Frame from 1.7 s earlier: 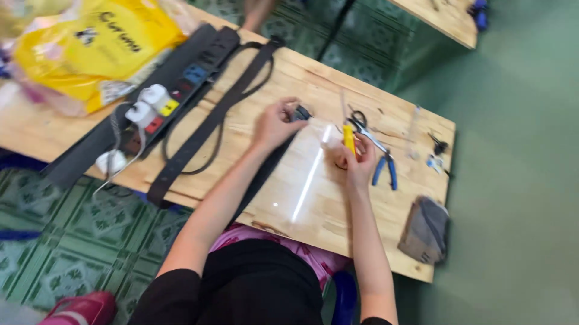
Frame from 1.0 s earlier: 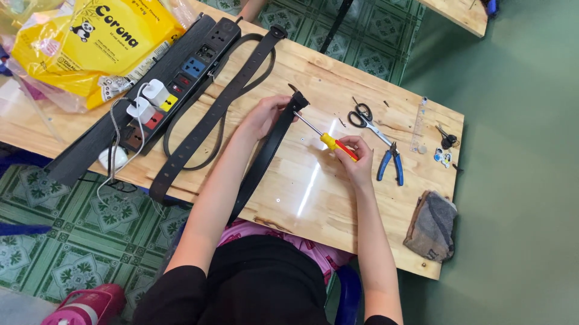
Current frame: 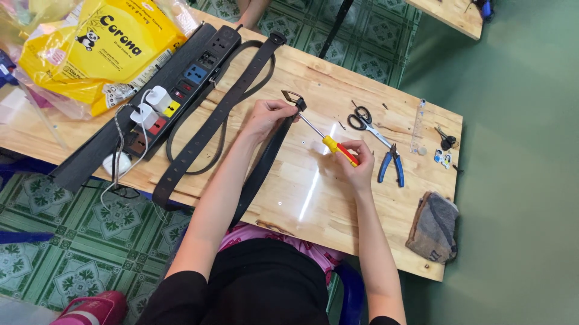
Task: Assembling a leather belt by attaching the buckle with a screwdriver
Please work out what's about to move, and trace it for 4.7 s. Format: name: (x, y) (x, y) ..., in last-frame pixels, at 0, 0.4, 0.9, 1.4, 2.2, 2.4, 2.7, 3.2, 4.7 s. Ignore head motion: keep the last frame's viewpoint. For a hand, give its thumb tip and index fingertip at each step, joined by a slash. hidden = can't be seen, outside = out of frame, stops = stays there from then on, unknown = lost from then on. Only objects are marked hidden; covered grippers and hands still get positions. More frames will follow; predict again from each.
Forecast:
right hand: (337, 151)/(344, 142) (333, 154)/(338, 149) (331, 156)/(335, 151) (334, 154)/(341, 143) (339, 149)/(356, 137) (340, 151)/(355, 144) (344, 148)/(357, 144) (363, 144)/(363, 147) (360, 141)/(358, 136)

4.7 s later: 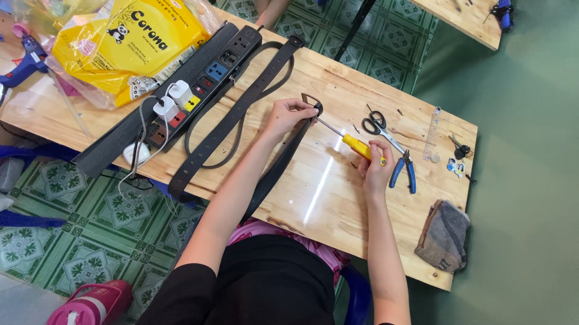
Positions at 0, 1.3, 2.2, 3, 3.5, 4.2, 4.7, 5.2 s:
yellow and red screwdriver: (349, 140) (348, 139) (349, 139) (349, 140) (349, 143) (354, 140) (361, 144) (360, 143)
black leather belt strap: (276, 172) (278, 167) (278, 168) (278, 172) (277, 173) (279, 169) (281, 170) (286, 163)
dark metal belt buckle: (314, 105) (313, 104) (314, 105) (314, 105) (314, 105) (318, 104) (327, 106) (329, 101)
left hand: (319, 113)/(313, 109) (319, 112)/(314, 108) (320, 113)/(314, 109) (319, 117)/(315, 110) (320, 117)/(315, 112) (321, 117)/(318, 111) (331, 119)/(327, 112) (331, 116)/(329, 111)
right hand: (375, 145)/(373, 140) (370, 144)/(368, 145) (383, 144)/(376, 143) (377, 144)/(378, 140) (387, 147)/(376, 143) (378, 146)/(381, 138) (389, 144)/(385, 146) (387, 145)/(381, 150)

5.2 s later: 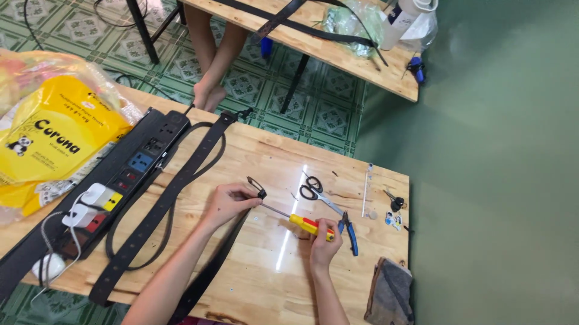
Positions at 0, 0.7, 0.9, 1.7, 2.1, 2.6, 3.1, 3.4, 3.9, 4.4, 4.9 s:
right hand: (322, 219)/(317, 225) (322, 220)/(321, 215) (324, 216)/(320, 216) (320, 215)/(324, 211) (319, 215)/(316, 216) (324, 219)/(323, 216) (316, 221)/(325, 211) (316, 218)/(322, 213) stops

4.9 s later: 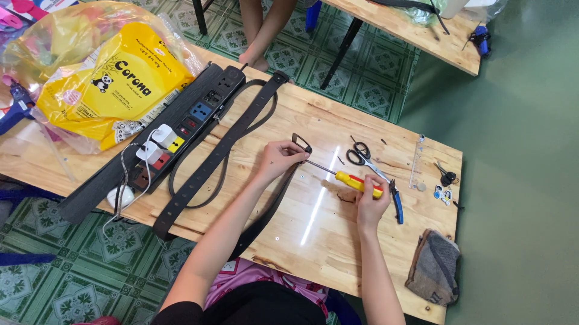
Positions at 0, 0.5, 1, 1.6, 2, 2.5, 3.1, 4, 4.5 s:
yellow and red screwdriver: (343, 176) (342, 174) (341, 174) (343, 172) (343, 172) (370, 165) (380, 171) (359, 190) (359, 190)
black leather belt strap: (267, 214) (268, 214) (265, 215) (267, 215) (267, 211) (271, 205) (273, 208) (283, 225) (282, 226)
dark metal belt buckle: (303, 144) (303, 144) (303, 144) (303, 145) (302, 145) (303, 144) (305, 147) (327, 169) (326, 170)
left hand: (308, 158)/(306, 152) (307, 157)/(304, 152) (307, 157)/(304, 152) (307, 155)/(306, 151) (308, 152)/(305, 147) (306, 150)/(305, 144) (307, 152)/(306, 147) (326, 181)/(322, 173) (326, 181)/(321, 172)
right hand: (369, 177)/(368, 174) (368, 181)/(375, 173) (366, 177)/(370, 168) (365, 181)/(370, 171) (366, 176)/(365, 178) (366, 188)/(365, 171) (366, 189)/(377, 179) (331, 184)/(333, 180) (326, 186)/(328, 183)

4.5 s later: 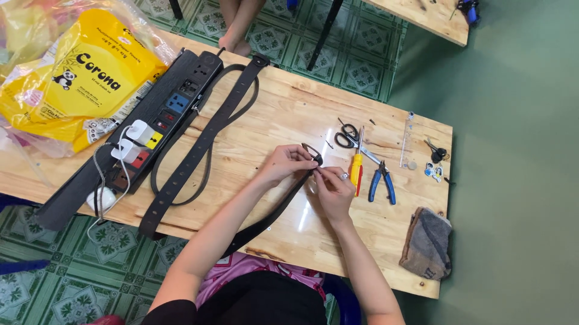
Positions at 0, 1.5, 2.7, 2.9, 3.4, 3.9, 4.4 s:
right hand: (315, 171)/(316, 168) (318, 173)/(318, 171) (344, 144)/(343, 141) (343, 146)/(343, 143) (302, 174)/(309, 164) (312, 169)/(316, 165) (320, 164)/(326, 163)

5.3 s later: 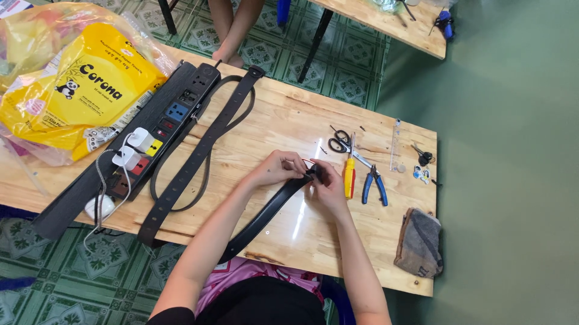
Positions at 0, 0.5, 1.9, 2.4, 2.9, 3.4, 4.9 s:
black leather belt strap: (265, 215) (264, 215) (265, 220) (262, 183) (252, 125) (251, 136) (252, 146)
left hand: (304, 177)/(305, 170) (303, 178)/(303, 173) (299, 183)/(303, 180) (307, 118)/(309, 121) (277, 147)/(276, 130) (297, 162)/(286, 139) (304, 173)/(309, 165)
right hand: (312, 176)/(314, 158) (311, 175)/(315, 162) (327, 171)/(330, 159) (327, 169)/(330, 158) (324, 171)/(328, 158) (318, 173)/(327, 159) (313, 175)/(323, 158)

